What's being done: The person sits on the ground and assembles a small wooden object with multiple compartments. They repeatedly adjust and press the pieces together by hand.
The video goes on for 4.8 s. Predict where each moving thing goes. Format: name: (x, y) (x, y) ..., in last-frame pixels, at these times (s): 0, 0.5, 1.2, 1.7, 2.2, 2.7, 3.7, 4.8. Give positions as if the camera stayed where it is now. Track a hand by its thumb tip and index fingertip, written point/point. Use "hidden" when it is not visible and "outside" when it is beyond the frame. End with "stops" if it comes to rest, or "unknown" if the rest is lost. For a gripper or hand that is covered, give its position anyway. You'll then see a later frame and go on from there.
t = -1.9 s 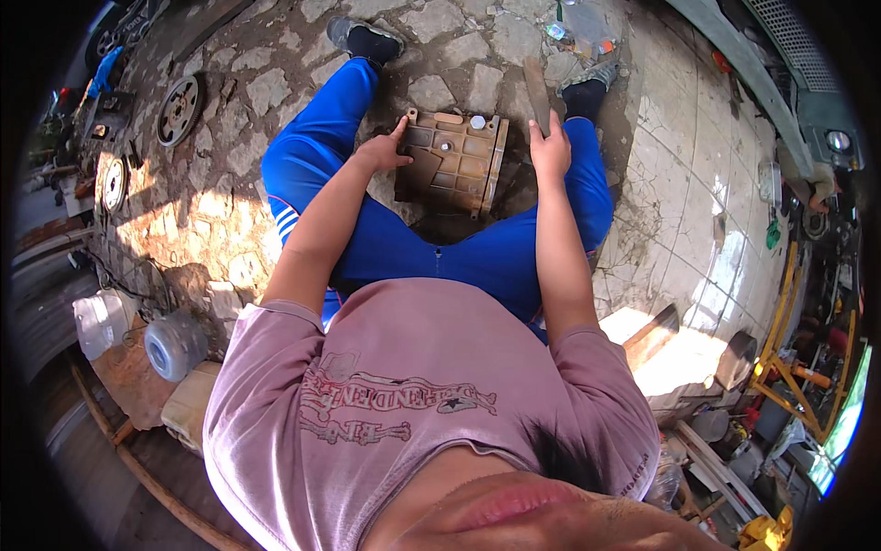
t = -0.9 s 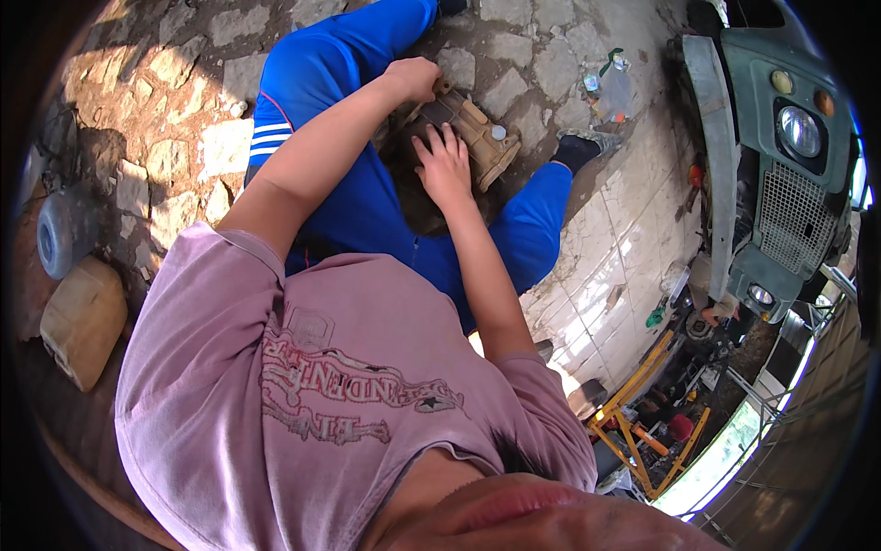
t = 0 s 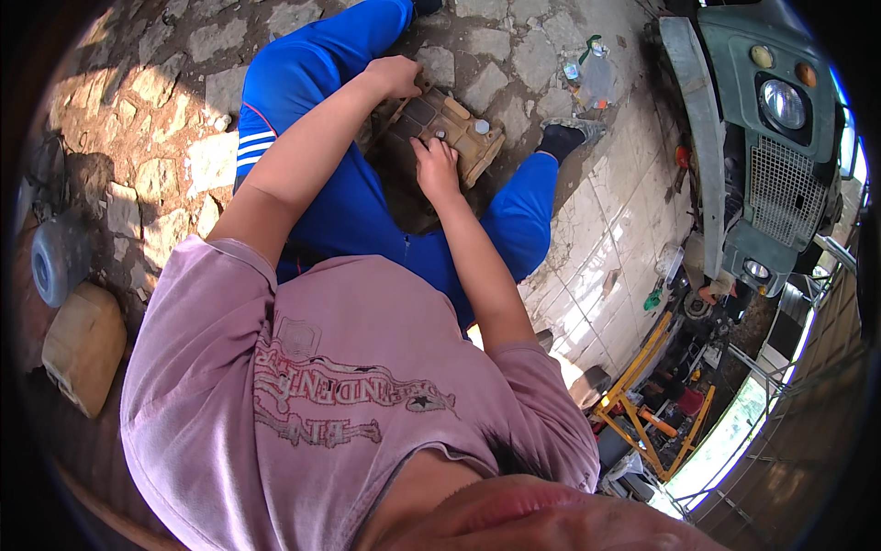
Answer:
left hand: (415, 94)/(416, 71) (406, 114)/(406, 89) (410, 116)/(406, 94) (411, 114)/(406, 94) (413, 112)/(407, 91) (404, 118)/(397, 95) (395, 114)/(389, 93) (404, 121)/(396, 102)
right hand: (421, 160)/(411, 141) (473, 156)/(486, 134) (422, 181)/(424, 154) (435, 155)/(448, 126) (423, 182)/(426, 154) (411, 193)/(420, 161) (386, 184)/(400, 149) (392, 186)/(407, 153)

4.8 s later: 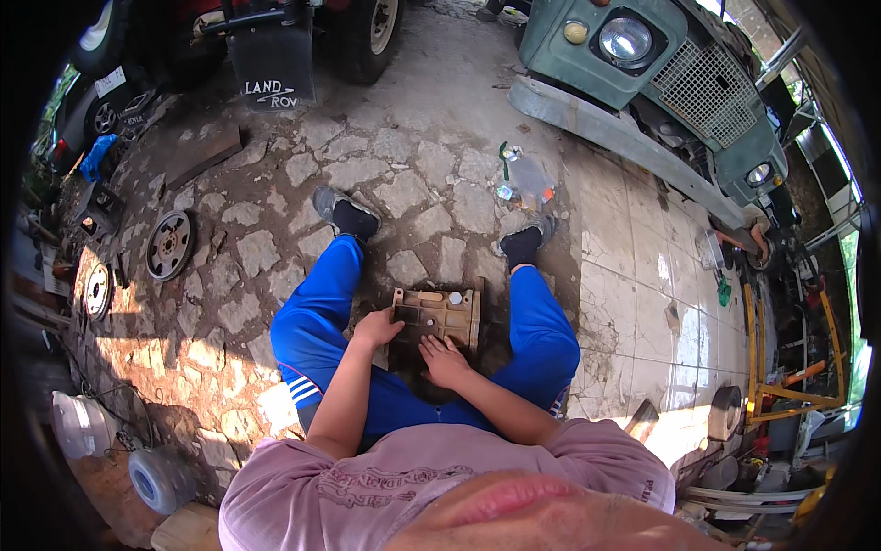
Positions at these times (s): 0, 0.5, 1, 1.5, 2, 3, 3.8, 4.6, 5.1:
left hand: (404, 325)/(393, 313) (403, 328)/(391, 316) (403, 337)/(387, 327) (404, 337)/(390, 329) (408, 339)/(392, 334) stops

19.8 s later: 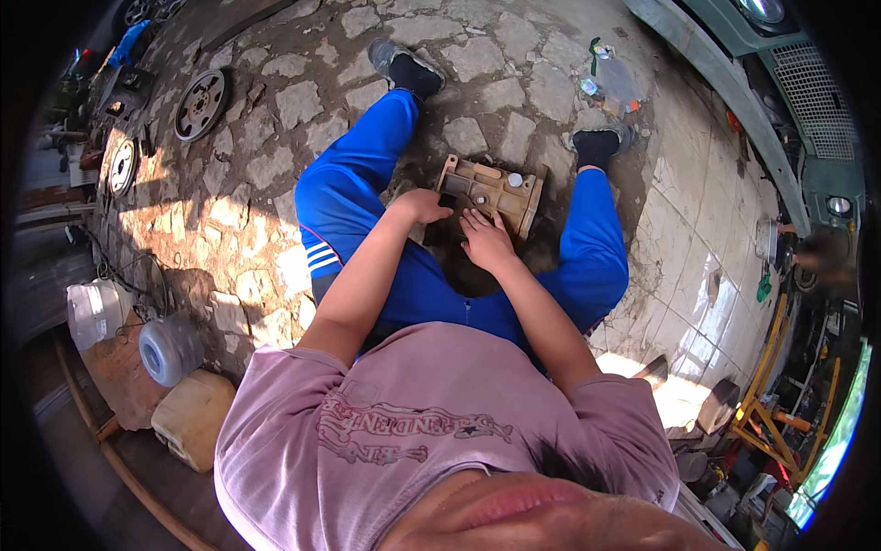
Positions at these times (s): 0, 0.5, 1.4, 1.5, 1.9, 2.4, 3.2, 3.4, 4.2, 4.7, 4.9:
right hand: (465, 249)/(465, 218) (466, 249)/(466, 216) (466, 248)/(467, 215) (467, 254)/(468, 221) (465, 253)/(467, 218) (458, 253)/(462, 220) (467, 242)/(464, 217) (474, 227)/(471, 223) (478, 203)/(491, 184) (469, 201)/(486, 178) (468, 199)/(482, 178)

